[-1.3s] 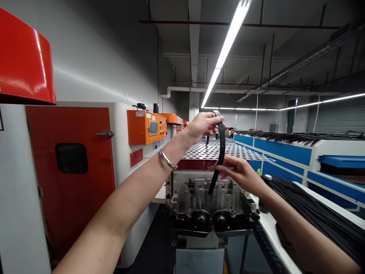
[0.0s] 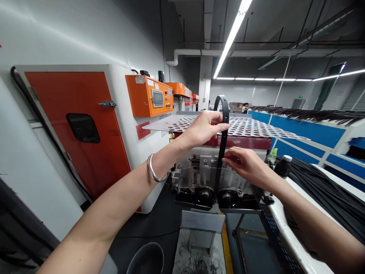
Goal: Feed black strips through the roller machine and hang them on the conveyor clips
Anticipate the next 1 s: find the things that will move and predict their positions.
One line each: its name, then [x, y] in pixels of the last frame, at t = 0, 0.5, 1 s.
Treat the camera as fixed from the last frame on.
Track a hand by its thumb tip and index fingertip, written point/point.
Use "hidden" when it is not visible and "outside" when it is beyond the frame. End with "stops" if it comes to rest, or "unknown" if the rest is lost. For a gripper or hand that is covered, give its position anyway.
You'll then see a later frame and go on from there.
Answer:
long black strip: [225, 114] [222, 139] [222, 143]
left hand: [230, 126]/[223, 131] [214, 155]/[211, 151] [190, 257]/[191, 256]
right hand: [223, 160]/[226, 162] [225, 228]/[229, 235] [215, 221]/[214, 220]

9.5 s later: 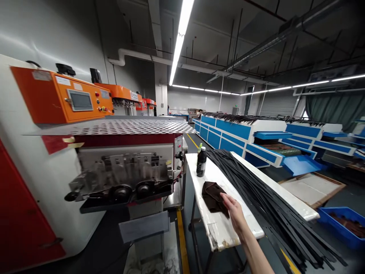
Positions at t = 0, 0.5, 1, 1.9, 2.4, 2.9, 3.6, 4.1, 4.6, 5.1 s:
long black strip: hidden hidden [250, 203] [218, 189] [178, 182] [106, 170] [105, 103] [107, 105] [108, 115] [120, 133]
right hand: [223, 197]/[221, 196] [246, 199]/[247, 203] [246, 200]/[250, 202] [224, 164]/[223, 164] unknown

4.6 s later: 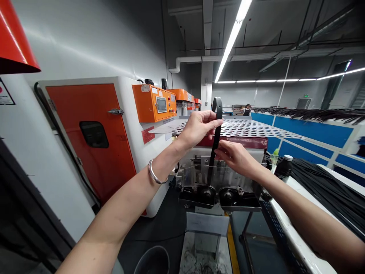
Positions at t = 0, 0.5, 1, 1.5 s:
long black strip: [218, 110] [221, 130] [221, 140] [222, 146]
left hand: [225, 122]/[221, 125] [226, 143]/[220, 148] [201, 214]/[202, 206] [199, 267]/[200, 266]
right hand: [216, 152]/[220, 156] [233, 169]/[236, 169] [220, 218]/[219, 213] [218, 228]/[219, 228]

